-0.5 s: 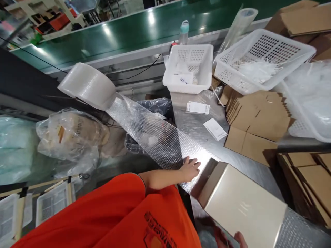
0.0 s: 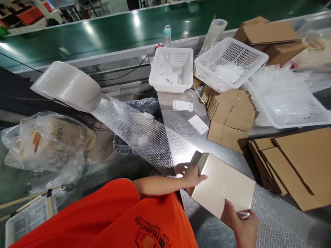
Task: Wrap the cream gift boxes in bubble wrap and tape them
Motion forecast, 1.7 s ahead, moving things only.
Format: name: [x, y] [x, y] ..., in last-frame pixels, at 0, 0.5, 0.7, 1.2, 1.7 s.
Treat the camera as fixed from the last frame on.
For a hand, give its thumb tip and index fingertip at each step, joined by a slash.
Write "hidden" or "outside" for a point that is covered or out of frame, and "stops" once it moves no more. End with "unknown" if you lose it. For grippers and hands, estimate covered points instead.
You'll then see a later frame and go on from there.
bubble wrap strip: [168, 149] [168, 149] [168, 149] [168, 149] [242, 209]
left hand: [207, 178]/[200, 173] [203, 175]/[197, 164] [213, 180]/[214, 162] [218, 192]/[225, 177] [214, 190]/[223, 176]
right hand: [225, 198]/[236, 203] [225, 197]/[239, 197] [225, 197]/[240, 197] [285, 233]/[291, 237] outside

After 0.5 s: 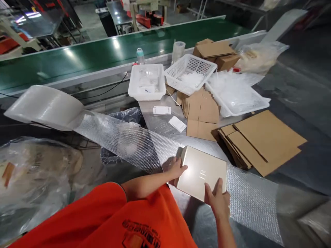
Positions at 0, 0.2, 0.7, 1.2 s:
bubble wrap strip: [158, 150] [158, 150] [158, 150] [228, 193]
left hand: [186, 167]/[182, 158] [195, 169]/[194, 153] [201, 179]/[204, 164] [198, 179]/[203, 164]
right hand: [207, 181]/[220, 180] [207, 181]/[220, 179] [258, 201]/[265, 204] [284, 221]/[290, 228]

